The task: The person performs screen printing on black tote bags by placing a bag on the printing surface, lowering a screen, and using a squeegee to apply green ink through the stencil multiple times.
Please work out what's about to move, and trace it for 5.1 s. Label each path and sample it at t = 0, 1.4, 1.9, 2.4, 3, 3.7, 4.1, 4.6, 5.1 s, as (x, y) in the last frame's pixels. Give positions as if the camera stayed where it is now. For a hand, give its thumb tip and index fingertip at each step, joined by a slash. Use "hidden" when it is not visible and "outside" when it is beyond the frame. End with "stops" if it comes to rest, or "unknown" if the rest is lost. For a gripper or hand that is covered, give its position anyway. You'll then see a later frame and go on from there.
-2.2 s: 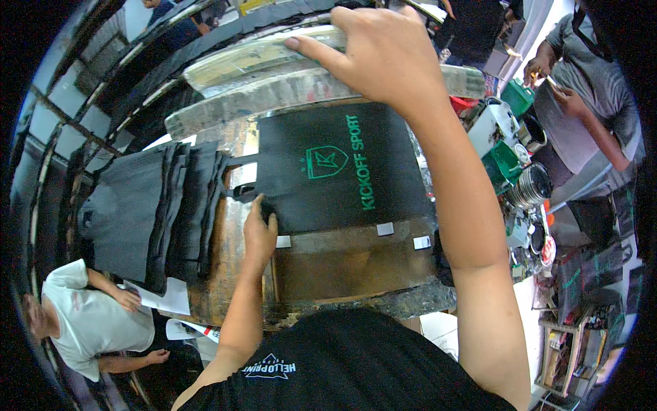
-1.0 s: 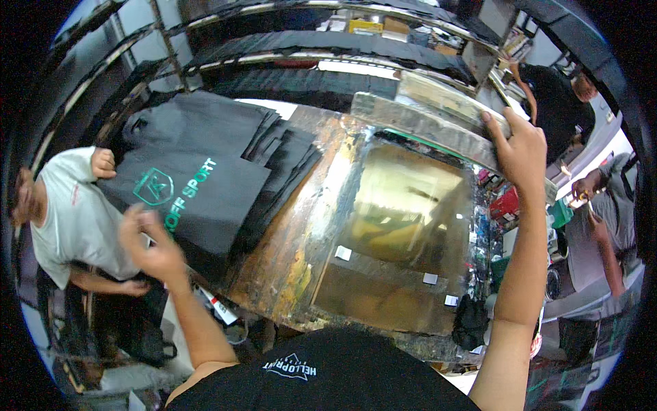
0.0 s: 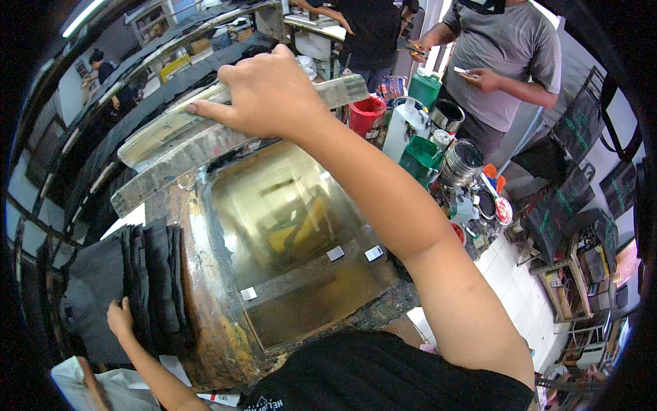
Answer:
wooden screen printing frame with green mesh: (236, 139) (232, 144) (235, 143) (232, 144) (235, 133) (236, 136) (237, 136) (258, 196) (265, 207)
wooden squeegee: (205, 111) (198, 121) (200, 121) (201, 117) (185, 119) (177, 139) (213, 186) (259, 238) (272, 236)
black tote bag: (101, 293) (262, 215) (263, 210) (265, 216) (268, 211) (270, 218) (266, 222) hidden hidden
left hand: (124, 299)/(118, 303) (281, 257)/(274, 240) (292, 244)/(281, 226) (298, 246)/(286, 228) (304, 246)/(291, 226) (309, 255)/(297, 234) (301, 249)/(284, 229) (237, 287)/(211, 270) (265, 301)/(222, 286)
right hand: (196, 112)/(239, 93) (198, 117)/(237, 93) (195, 118)/(235, 93) (193, 118)/(233, 91) (191, 94)/(235, 74) (184, 93)/(236, 77) (192, 99)/(243, 80) (279, 243)/(293, 212) (314, 230)/(296, 209)

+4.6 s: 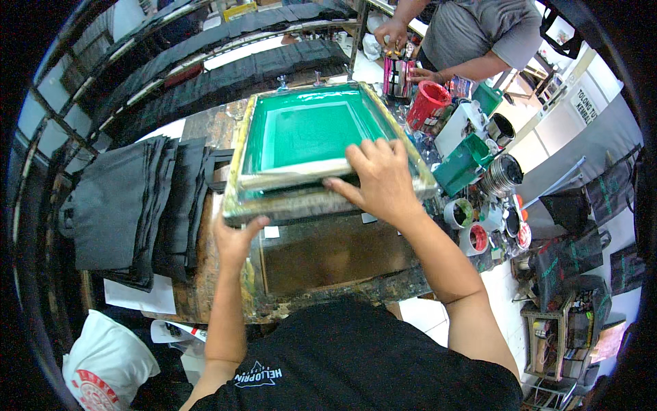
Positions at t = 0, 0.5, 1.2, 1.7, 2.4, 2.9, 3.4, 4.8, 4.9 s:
wooden screen printing frame with green mesh: (316, 139) (314, 154) (316, 160) (321, 167) (319, 163) stops
wooden squeegee: (313, 173) (316, 181) (312, 178) (307, 106) (306, 97) (303, 98) (308, 113) (322, 215) (323, 217)
left hand: (267, 219)/(244, 196) (284, 245)/(246, 217) (281, 254)/(246, 226) (286, 263)/(246, 233) (280, 245)/(246, 203) (298, 102)/(278, 90) (300, 116)/(278, 116) (272, 254)/(249, 228) (272, 254)/(249, 230)
right hand: (331, 183)/(354, 159) (359, 188)/(350, 162) (349, 187)/(343, 159) (330, 115)/(324, 91) (330, 100)/(323, 82) (330, 103)/(323, 86) (334, 116)/(329, 101) (347, 223)/(343, 202) (346, 224)/(343, 204)

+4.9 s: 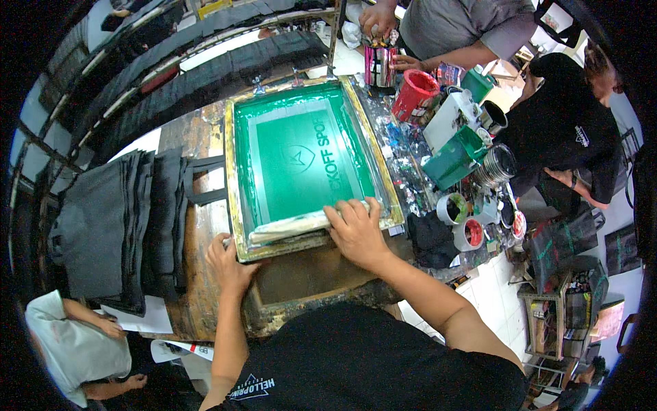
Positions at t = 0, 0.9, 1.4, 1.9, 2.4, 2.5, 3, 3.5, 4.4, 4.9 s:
wooden screen printing frame with green mesh: (304, 161) (303, 120) (315, 114) (308, 115) (306, 114) (306, 115) (312, 114) (319, 120) (340, 122) (331, 119)
wooden squeegee: (310, 224) (272, 83) (275, 75) (272, 77) (272, 76) (272, 77) (276, 76) (280, 84) (308, 99) (299, 104)
left hand: (261, 263)/(236, 241) (230, 198)/(189, 183) (246, 234)/(221, 217) (242, 229)/(220, 211) (244, 226)/(222, 209) (241, 228)/(220, 210) (238, 225)/(214, 211) (248, 226)/(228, 217) (285, 167)/(249, 76) (284, 168)/(249, 77)
right hand: (335, 229)/(329, 209) (272, 86)/(313, 65) (269, 76)/(313, 57) (268, 76)/(309, 59) (271, 77)/(312, 60) (272, 77)/(313, 61) (272, 77)/(313, 56) (271, 84)/(314, 64) (276, 112)/(316, 91) (275, 112)/(314, 90)

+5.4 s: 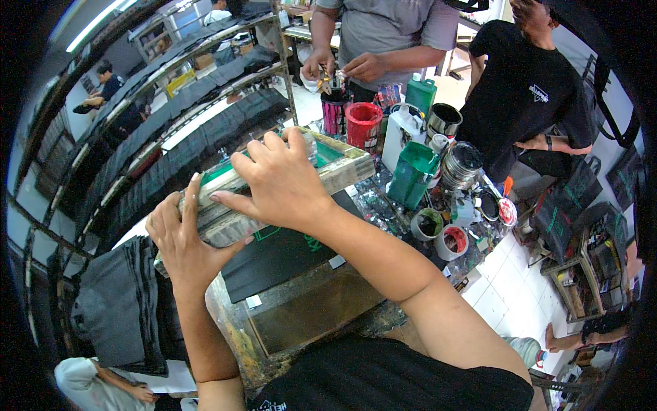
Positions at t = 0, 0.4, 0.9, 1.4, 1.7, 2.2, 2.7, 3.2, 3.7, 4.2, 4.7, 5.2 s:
wooden screen printing frame with green mesh: (265, 189) (266, 190) (264, 190) (249, 199) (239, 184) (245, 180) (239, 171) (237, 175) (229, 181) (222, 174) (216, 177) (216, 181)
wooden squeegee: (238, 187) (237, 188) (236, 188) (225, 176) (209, 158) (209, 160) (208, 149) (206, 153) (199, 159) (204, 145) (203, 140) (203, 146)
black tote bag: (285, 245) (285, 245) (285, 245) (285, 245) (285, 245) (275, 230) (190, 259) (133, 308) (132, 332) outside stops
black tote bag: (111, 306) (111, 306) (111, 306) (111, 306) (111, 306) (111, 306) (111, 306) (111, 306) (111, 306) (111, 306) (106, 324) (107, 310)
left hand: (245, 238)/(195, 177) (244, 240)/(195, 178) (244, 240)/(198, 178) (246, 233)/(182, 172) (245, 277)/(213, 265) (229, 272)/(213, 256) (119, 272)/(116, 244) (87, 360)/(77, 339) (110, 399)/(107, 405) (283, 316)/(273, 320) (144, 311)/(138, 318) (133, 317)/(130, 315)
right hand: (220, 200)/(247, 169) (220, 200)/(248, 170) (222, 200)/(249, 169) (215, 185)/(243, 151) (201, 162)/(235, 130) (200, 160)/(234, 131) (201, 152)/(234, 127) (205, 149)/(239, 126) (197, 156)/(231, 131) (213, 141)/(241, 111) (217, 129)/(241, 100) (210, 142)/(242, 112)

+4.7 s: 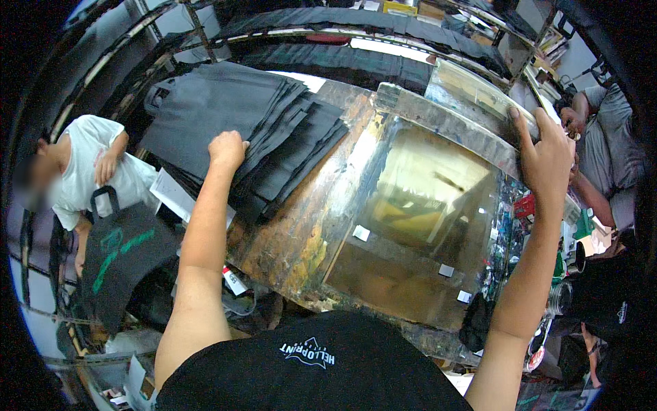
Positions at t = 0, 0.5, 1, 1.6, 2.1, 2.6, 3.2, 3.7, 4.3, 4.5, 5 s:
wooden screen printing frame with green mesh: (467, 132) (465, 135) (473, 146) (472, 146) (467, 137) (472, 130) (473, 130) (474, 134) (472, 131) (477, 133) (451, 178)
wooden squeegee: (488, 100) (494, 107) (497, 120) (495, 118) (489, 106) (487, 103) hidden hidden hidden hidden (451, 188)
black tote bag: (205, 118) (219, 108) (284, 127) (355, 168) (421, 189) (442, 199) (440, 202) (444, 203) (435, 199) (442, 203) (426, 243)
left hand: (245, 141)/(232, 140) (230, 136)/(227, 131) (309, 159)/(297, 156) (400, 197)/(399, 188) (474, 230)/(470, 221) (417, 220)/(423, 192) (443, 257)/(456, 222) (447, 255)/(459, 222) (441, 280)/(450, 241) (445, 274)/(451, 232) (383, 207)/(370, 173)
right hand: (515, 113)/(534, 114) (511, 118)/(532, 124) (500, 117)/(518, 122) (504, 117)/(526, 124) (506, 114)/(526, 116) (515, 95)/(530, 117) (515, 90)/(530, 118) (511, 93)/(528, 121) (515, 101)/(530, 121) (516, 105)/(533, 125) (464, 209)/(488, 194)

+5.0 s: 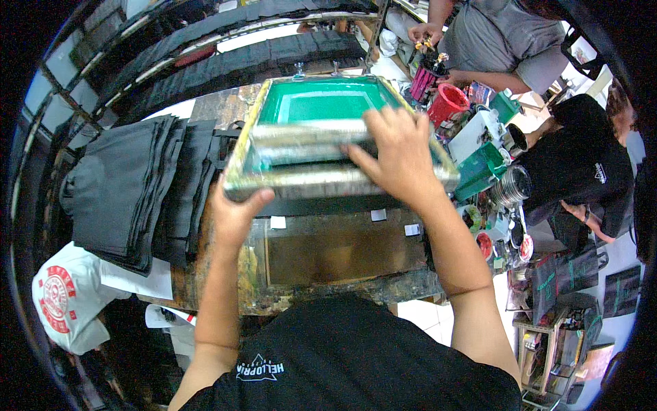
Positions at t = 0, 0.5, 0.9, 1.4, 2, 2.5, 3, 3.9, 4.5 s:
wooden screen printing frame with green mesh: (331, 128) (329, 147) (330, 149) (333, 155) stops
wooden squeegee: (326, 139) (330, 164) (324, 191) (321, 108) (318, 87) (319, 88) (322, 110) (334, 192) (331, 223)
left hand: (271, 191)/(249, 166) (290, 236)/(249, 206) (289, 243)/(250, 211) (291, 254)/(250, 220) (281, 244)/(247, 210) (316, 95)/(296, 86) (318, 112)/(296, 108) (327, 199)/(304, 193) (276, 250)/(253, 216)
right hand: (350, 151)/(369, 124) (367, 179)/(368, 152) (359, 204)/(358, 173) (346, 118)/(341, 94) (337, 93)/(335, 73) (339, 96)/(337, 81) (342, 116)/(342, 100) (364, 203)/(358, 184) (352, 240)/(357, 213)

